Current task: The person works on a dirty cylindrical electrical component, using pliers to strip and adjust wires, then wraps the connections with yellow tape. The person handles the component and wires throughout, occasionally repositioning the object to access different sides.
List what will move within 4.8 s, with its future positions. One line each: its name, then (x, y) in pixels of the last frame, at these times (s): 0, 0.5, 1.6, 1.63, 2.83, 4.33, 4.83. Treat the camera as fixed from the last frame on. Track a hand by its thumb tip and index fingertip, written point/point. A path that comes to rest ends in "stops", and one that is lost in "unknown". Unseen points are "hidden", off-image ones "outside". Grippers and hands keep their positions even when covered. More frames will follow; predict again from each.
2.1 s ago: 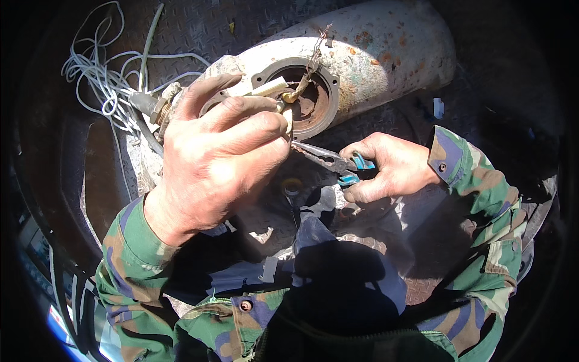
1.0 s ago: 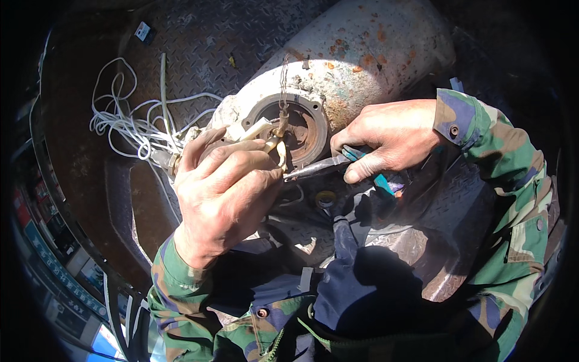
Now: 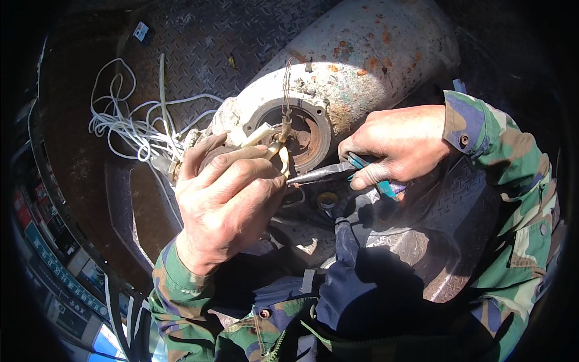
teal-handled needle-nose pliers: (337, 170) (331, 195) (377, 137) (377, 138) (368, 145) (332, 172) (325, 176)
metal terminal cover with cable gland: (183, 163) (181, 171) (189, 170) (191, 169) (198, 165) (181, 170) (182, 168)
cream-sleeved wire bundle: (274, 148) (271, 153) (265, 132) (266, 130) (272, 131) (273, 148) (270, 150)
left hand: (274, 187)/(275, 184) (267, 189)/(268, 190) (279, 181)/(277, 177) (281, 181)/(278, 176) (290, 181)/(287, 174) (271, 188)/(273, 185) (268, 188)/(272, 185)
right hand: (354, 191)/(359, 170) (348, 229)/(359, 222) (415, 149)/(383, 120) (415, 149)/(383, 121) (392, 144)/(382, 125) (346, 204)/(347, 184) (344, 204)/(356, 185)

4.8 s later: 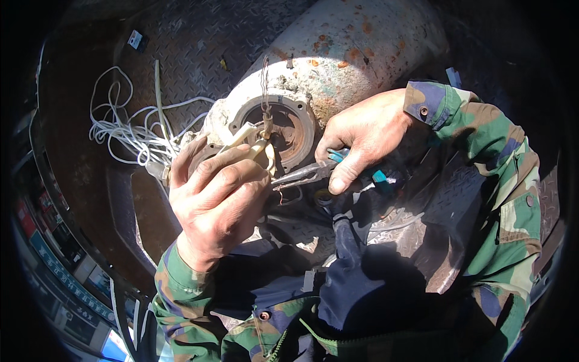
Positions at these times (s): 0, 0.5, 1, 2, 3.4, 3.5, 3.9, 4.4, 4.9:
teal-handled needle-nose pliers: (316, 171) (314, 196) (307, 200) (297, 203) (322, 218) (353, 214) (361, 142) (350, 143) (353, 140)
metal terminal cover with cable gland: (174, 168) (174, 171) (172, 169) (174, 181) (179, 176) (182, 174) (188, 169) stops
cream-sleeved wire bundle: (258, 147) (259, 147) (259, 145) (257, 146) (249, 138) (249, 135) (251, 127) stops
left hand: (258, 184)/(261, 181) (258, 184)/(261, 182) (258, 178)/(262, 176) (258, 176)/(261, 175) (263, 178)/(262, 171) (266, 177)/(263, 171) (275, 171)/(267, 168) (271, 173)/(275, 164) (271, 174)/(273, 166)
right hand: (335, 198)/(348, 179) (316, 220)/(340, 234) (309, 217)/(307, 234) (290, 215)/(293, 249) (329, 231)/(309, 251) (350, 232)/(338, 224) (406, 151)/(383, 129) (388, 144)/(376, 128) (388, 144)/(381, 128)

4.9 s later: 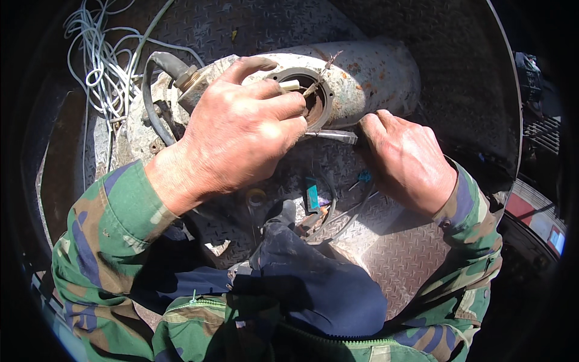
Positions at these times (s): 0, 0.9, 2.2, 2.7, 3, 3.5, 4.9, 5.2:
teal-handled needle-nose pliers: (346, 138) (335, 160) (268, 181) (275, 182) (275, 175) (278, 148) stops
metal terminal cover with cable gland: (194, 89) (189, 91) (197, 81) (198, 74) (201, 75) (207, 69) hidden hidden
cream-sleeved wire bundle: (290, 87) (287, 90) (278, 106) (279, 105) (278, 107) (273, 99) (264, 96) (261, 96)
left hand: (284, 132)/(291, 126) (280, 138)/(278, 132) (262, 132)/(280, 123) (260, 130)/(281, 122) (258, 128)/(278, 120) (252, 126)/(274, 118) (240, 123)/(269, 114) (239, 122)/(265, 114)
right hand: (369, 149)/(374, 134) (334, 178)/(344, 188) (268, 213)/(233, 226) (280, 209)/(247, 226) (280, 201)/(245, 223) (282, 173)/(247, 199) (282, 156)/(246, 186) (278, 153)/(254, 190)

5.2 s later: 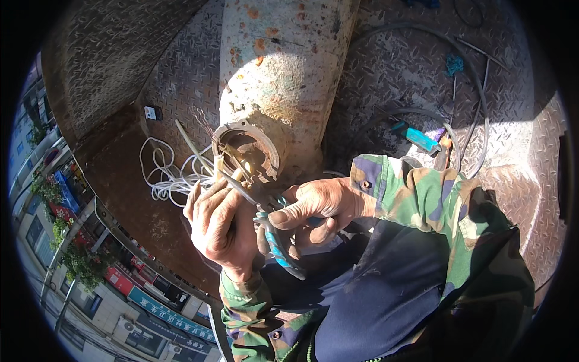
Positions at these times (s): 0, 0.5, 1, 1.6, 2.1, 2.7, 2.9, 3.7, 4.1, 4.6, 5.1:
teal-handled needle-nose pliers: (263, 205) (259, 205) (260, 204) (262, 200) (259, 202) (262, 202) (259, 206) (280, 194) (432, 130) (431, 144) (412, 134)
metal terminal cover with cable gland: hidden hidden hidden hidden hidden hidden hidden (194, 219) (202, 212) (201, 215) (205, 211)
cream-sleeved wire bundle: (233, 173) (231, 173) (234, 172) (234, 174) (235, 173) (235, 173) (235, 177) (231, 171) (227, 162) (226, 167) (232, 163)
left hand: (244, 197)/(241, 187) (243, 200)/(236, 191) (244, 200)/(237, 194) (247, 200)/(239, 194) (247, 202)/(239, 195) (246, 202)/(241, 196) (247, 202)/(244, 196) (253, 188)/(247, 188) (265, 186)/(248, 181) (259, 194)/(242, 187) (263, 190)/(243, 187)
right hand: (264, 213)/(271, 248) (258, 216)/(259, 248) (258, 211)/(268, 245) (262, 230)/(277, 243) (269, 245)/(276, 245) (271, 239)/(266, 252) (271, 244)/(272, 252) (289, 230)/(295, 230) (427, 143)/(430, 139) (443, 170)/(438, 169) (419, 165)/(410, 157)

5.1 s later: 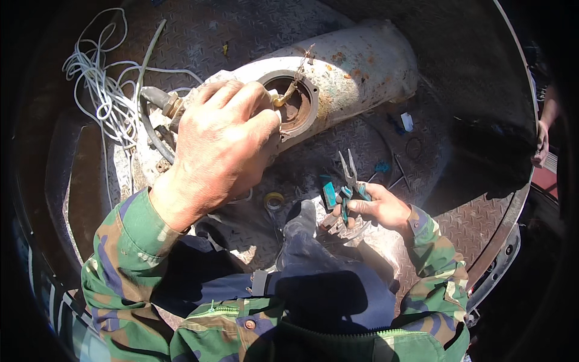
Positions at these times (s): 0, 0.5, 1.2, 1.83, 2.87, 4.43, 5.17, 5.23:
teal-handled needle-nose pliers: (351, 182) (329, 152) (323, 148) (319, 155) (344, 151) (322, 151) hidden hidden
metal terminal cover with cable gland: (178, 110) (179, 111) (182, 112) (180, 115) (178, 116) (172, 110) (220, 100) (214, 101)
cream-sleeved wire bundle: (276, 100) (276, 98) (280, 102) hidden (270, 98) (266, 110) (256, 106) (250, 107)
left hand: (265, 141)/(267, 124) (266, 135)/(267, 127) (273, 131)/(270, 123) (272, 123)/(272, 116) (268, 132)/(269, 124) (257, 139)/(266, 128) (237, 136)/(237, 121) (238, 135)/(238, 121)
right hand: (347, 202)/(338, 197) (333, 174)/(335, 142) (333, 168)/(334, 138) (325, 174)/(340, 161) (342, 181)/(357, 156) (330, 181)/(350, 180) (298, 164)/(307, 144) (292, 160)/(299, 142)

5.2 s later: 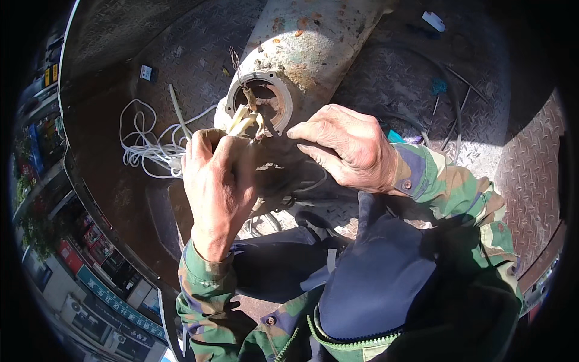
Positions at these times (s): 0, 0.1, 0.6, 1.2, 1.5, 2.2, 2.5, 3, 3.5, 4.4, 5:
metal terminal cover with cable gland: (214, 140) (210, 144) (213, 134) (208, 139) (209, 137) (232, 157) (231, 141) (227, 142) (234, 130) (222, 130) (223, 126)
cream-sleeved wire bundle: (245, 122) (240, 126) (242, 118) (239, 123) (240, 123) (248, 126) (257, 113) (250, 114) (257, 104) (250, 104) (252, 101)
left hand: (244, 155)/(238, 144) (245, 154)/(238, 144) (241, 149)/(233, 142) (245, 155)/(237, 151) (242, 156)/(233, 150) (188, 153)/(193, 145) (194, 130)/(192, 129) (185, 137)/(193, 127) (195, 127)/(197, 116) (177, 133)/(193, 121) (324, 184)/(315, 174)
right hand: (305, 150)/(296, 131) (296, 151)/(279, 138) (270, 136)/(251, 125) (269, 139)/(253, 130) (265, 138)/(244, 128) (279, 135)/(245, 132) (290, 128)/(260, 125) (279, 129)/(254, 127) (279, 127)/(249, 128) (281, 132)/(253, 128) (353, 171)/(354, 158)

